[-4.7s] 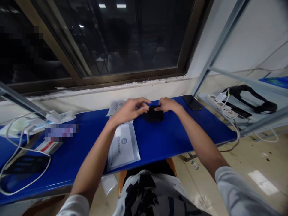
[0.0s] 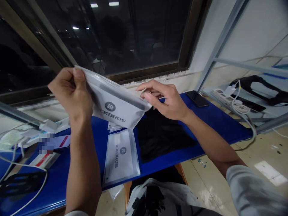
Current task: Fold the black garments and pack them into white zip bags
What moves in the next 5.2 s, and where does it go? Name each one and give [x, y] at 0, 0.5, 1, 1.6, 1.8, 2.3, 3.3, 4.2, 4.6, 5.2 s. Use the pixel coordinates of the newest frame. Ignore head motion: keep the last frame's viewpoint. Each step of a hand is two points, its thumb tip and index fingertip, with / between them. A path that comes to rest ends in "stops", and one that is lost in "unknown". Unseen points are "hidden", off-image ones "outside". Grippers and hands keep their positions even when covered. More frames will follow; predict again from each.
black garment: hidden [146, 114] [186, 43] [141, 78] [139, 106] [141, 113] [163, 136] stops
white zip bag: [113, 103] [130, 112] [124, 154] [123, 156] [121, 157] stops
white zip bag: [118, 115] [118, 115] [118, 115] [118, 115] [118, 115] [118, 115] [118, 115] [117, 116] [127, 97] [142, 114]
left hand: [80, 69]/[89, 81] [120, 80]/[123, 85] [127, 124]/[129, 123] [126, 163]/[125, 144] [119, 129]/[110, 104] [115, 89]/[112, 81] [124, 141]/[141, 123] [115, 109]/[104, 99] [122, 94]/[115, 84] [132, 88]/[130, 90]
right hand: [145, 97]/[138, 98] [138, 117]/[140, 118] [201, 54]/[183, 60] [156, 78]/[150, 71] [144, 96]/[136, 90] [151, 104]/[156, 105] [218, 109]/[198, 103] [159, 95]/[158, 97] [144, 86]/[144, 85] [142, 96]/[150, 103]

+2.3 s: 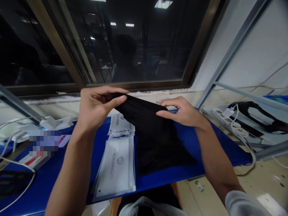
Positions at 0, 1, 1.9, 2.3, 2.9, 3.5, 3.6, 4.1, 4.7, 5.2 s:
black garment: [148, 123] [166, 149] stops
black garment: hidden hidden hidden hidden hidden hidden hidden hidden [154, 124] [183, 88]
white zip bag: [121, 122] [121, 122] [119, 122] [135, 107] [148, 125] [138, 117] [141, 118] [137, 115] [142, 127] [117, 168]
left hand: [129, 99]/[128, 92] [128, 149]/[147, 133] [118, 115]/[109, 104] [131, 103]/[126, 93] [142, 99]/[140, 101] [130, 90]/[127, 92] [132, 91]/[129, 93] [134, 91]/[130, 92] [145, 101]/[143, 103] [129, 131]/[129, 133]
right hand: [158, 116]/[162, 117] [219, 130]/[201, 122] [163, 108]/[162, 109] [153, 98]/[151, 98] [151, 107]/[156, 115] [150, 111]/[148, 108] [151, 109]/[148, 104] [151, 113]/[150, 111] [146, 130]/[151, 127] [208, 77]/[196, 83]

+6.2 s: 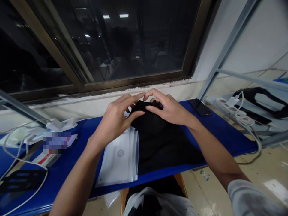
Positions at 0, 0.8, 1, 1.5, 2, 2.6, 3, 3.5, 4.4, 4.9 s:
black garment: [148, 120] [166, 141] [148, 124] [159, 146] [164, 145] [164, 141] [167, 135] stops
white zip bag: [119, 157] [119, 157] [119, 157] [119, 157] [119, 157] [119, 157] [119, 157] [118, 165] [112, 174] [119, 167]
left hand: [142, 113]/[144, 95] [95, 81]/[89, 78] [115, 87]/[108, 85] [119, 157]/[144, 128] [138, 129]/[138, 127] [138, 127]/[138, 125] [127, 163]/[126, 146] [120, 153]/[113, 142] [103, 163]/[98, 151] [112, 154]/[103, 142]
right hand: [148, 107]/[143, 100] [169, 104]/[162, 97] [175, 86]/[176, 83] [221, 121]/[202, 114] [158, 115]/[160, 113] [165, 106]/[167, 103] [160, 136]/[155, 124] [148, 153]/[141, 133] [131, 157]/[126, 151] [125, 169]/[124, 146]

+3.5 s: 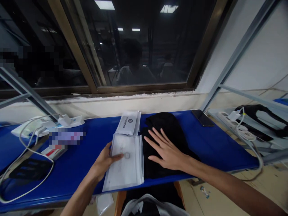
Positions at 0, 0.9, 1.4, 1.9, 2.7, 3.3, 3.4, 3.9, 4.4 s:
black garment: hidden hidden hidden hidden hidden hidden hidden [155, 116] [162, 94]
white zip bag: [124, 162] [120, 169] [126, 163] stops
white zip bag: [128, 124] [128, 124] [128, 124] [129, 124] [154, 120] [129, 108] [133, 107] [140, 116] [137, 122]
left hand: [125, 152]/[118, 142] [108, 161]/[103, 149] [116, 153]/[109, 141] [128, 118]/[124, 119] [148, 104]/[147, 104] [104, 81]/[107, 86] [108, 83]/[111, 88] [127, 91]/[129, 93] [128, 96]/[128, 97]
right hand: [151, 156]/[146, 136] [135, 158]/[130, 151] [129, 169]/[129, 146] [139, 155]/[139, 132] [151, 101]/[151, 102] [157, 108]/[158, 115] [159, 105]/[151, 106] [151, 114]/[147, 115] [172, 95]/[166, 91]

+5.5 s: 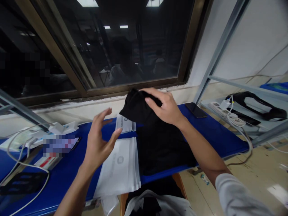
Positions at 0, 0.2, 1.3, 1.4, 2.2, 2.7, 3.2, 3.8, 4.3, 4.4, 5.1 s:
black garment: [140, 108] [139, 116] [145, 120] [145, 100] [163, 151] [160, 147] [160, 143] [161, 147] stops
white zip bag: [126, 124] [126, 124] [126, 124] [126, 124] [126, 124] [126, 124] [126, 124] [120, 124] [129, 110] [135, 106] [133, 120]
left hand: [123, 130]/[114, 111] [137, 110]/[140, 100] [121, 92]/[119, 91] [116, 92]/[113, 91] [147, 140]/[144, 139] [149, 135]/[147, 134] [142, 132]/[138, 131] [124, 122]/[118, 121] [131, 108]/[125, 100] [134, 106]/[126, 95] [130, 100]/[131, 103]
right hand: [147, 100]/[140, 94] [142, 109]/[135, 106] [183, 81]/[186, 79] [196, 76]/[199, 71] [160, 120]/[161, 118] [162, 107]/[158, 104] [159, 107]/[155, 104] [143, 159]/[131, 139] [148, 92]/[147, 90] [151, 90]/[150, 91] [140, 103]/[146, 111]

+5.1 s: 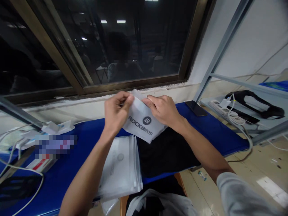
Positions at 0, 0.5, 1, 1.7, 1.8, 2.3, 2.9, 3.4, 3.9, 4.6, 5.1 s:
black garment: hidden hidden hidden [207, 53] [223, 52] [158, 88] [142, 121] [138, 117] [162, 132] [171, 142] [166, 143]
white zip bag: [143, 120] [134, 102] [141, 106] [138, 134] [130, 152] [117, 167] stops
left hand: [132, 96]/[133, 100] [99, 84]/[100, 86] [106, 85]/[107, 85] [122, 104]/[122, 107] [125, 117]/[124, 120] [127, 121]/[128, 115] [132, 112]/[136, 107] [114, 92]/[117, 90] [118, 97]/[114, 92] [129, 164]/[144, 147] [152, 133]/[151, 128]
right hand: [143, 100]/[148, 109] [157, 97]/[150, 101] [152, 103]/[144, 107] [210, 65]/[200, 57] [214, 61]/[199, 55] [163, 87]/[160, 79] [139, 113]/[134, 105] [144, 107]/[146, 111] [193, 97]/[190, 92] [212, 103]/[202, 97] [163, 112]/[162, 107]

